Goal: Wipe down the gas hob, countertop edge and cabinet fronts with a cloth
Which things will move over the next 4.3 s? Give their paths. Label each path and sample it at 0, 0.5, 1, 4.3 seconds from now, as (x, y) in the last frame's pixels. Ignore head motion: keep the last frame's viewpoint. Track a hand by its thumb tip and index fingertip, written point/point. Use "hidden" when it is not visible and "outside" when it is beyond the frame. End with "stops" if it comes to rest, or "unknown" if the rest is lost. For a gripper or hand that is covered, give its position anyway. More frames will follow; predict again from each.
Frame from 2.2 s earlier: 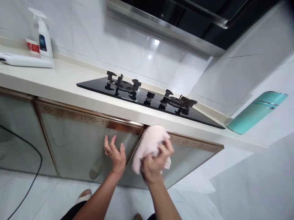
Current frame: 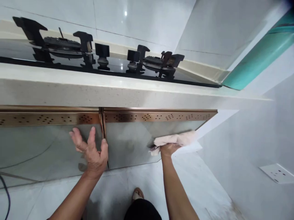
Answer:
pale pink cloth: hidden (127, 167) (174, 148) (116, 205)
left hand: (104, 140)/(94, 127) (105, 142)/(95, 129) (105, 143)/(96, 128) (97, 145)/(98, 134)

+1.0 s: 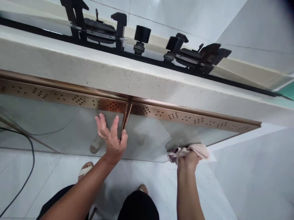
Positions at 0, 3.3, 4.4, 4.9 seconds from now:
pale pink cloth: (188, 152) (124, 190) (148, 125) (131, 139)
left hand: (123, 132)/(117, 116) (116, 133)/(119, 122) (109, 132)/(115, 124) (111, 132)/(116, 123)
right hand: (188, 146)/(192, 141) (126, 161)/(127, 156) (130, 137)/(139, 128) (121, 147)/(125, 143)

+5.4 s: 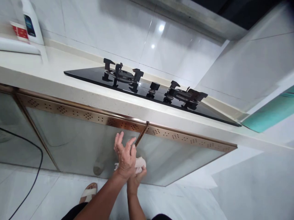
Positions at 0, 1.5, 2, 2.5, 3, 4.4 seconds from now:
pale pink cloth: hidden (254, 143) (215, 130) (150, 112) (199, 125) (241, 139)
left hand: (132, 146)/(135, 139) (137, 150)/(140, 143) (114, 95)/(114, 95) (110, 96)/(113, 93) stops

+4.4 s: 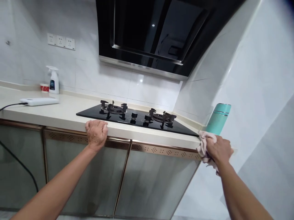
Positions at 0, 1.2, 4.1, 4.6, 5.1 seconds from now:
pale pink cloth: (205, 147) (127, 134) (135, 137) (45, 125) (50, 125)
left hand: (106, 125)/(108, 125) (133, 135)/(130, 125) (131, 148)/(135, 132) (44, 133)/(48, 112) (57, 129)/(54, 113)
right hand: (210, 137)/(212, 137) (143, 112)/(138, 115) (167, 139)/(165, 138) (167, 138)/(166, 137) (166, 135)/(165, 136)

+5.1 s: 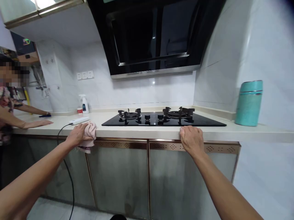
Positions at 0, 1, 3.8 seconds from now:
pale pink cloth: (88, 135) (164, 136) (216, 128)
left hand: (92, 137)/(89, 126) (172, 141)/(168, 124) (122, 131)/(122, 129)
right hand: (182, 130)/(182, 131) (183, 131)/(183, 131) (218, 120)/(221, 125)

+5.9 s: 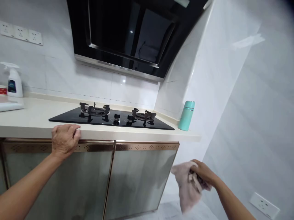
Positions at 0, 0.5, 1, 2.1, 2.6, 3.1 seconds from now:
pale pink cloth: (188, 183) (175, 158) (165, 137) (93, 135) (107, 134) (126, 128)
left hand: (79, 131)/(80, 127) (79, 132)/(80, 128) (79, 132)/(81, 128) (67, 128)/(67, 120) (108, 124)/(109, 118) (133, 127)/(131, 121)

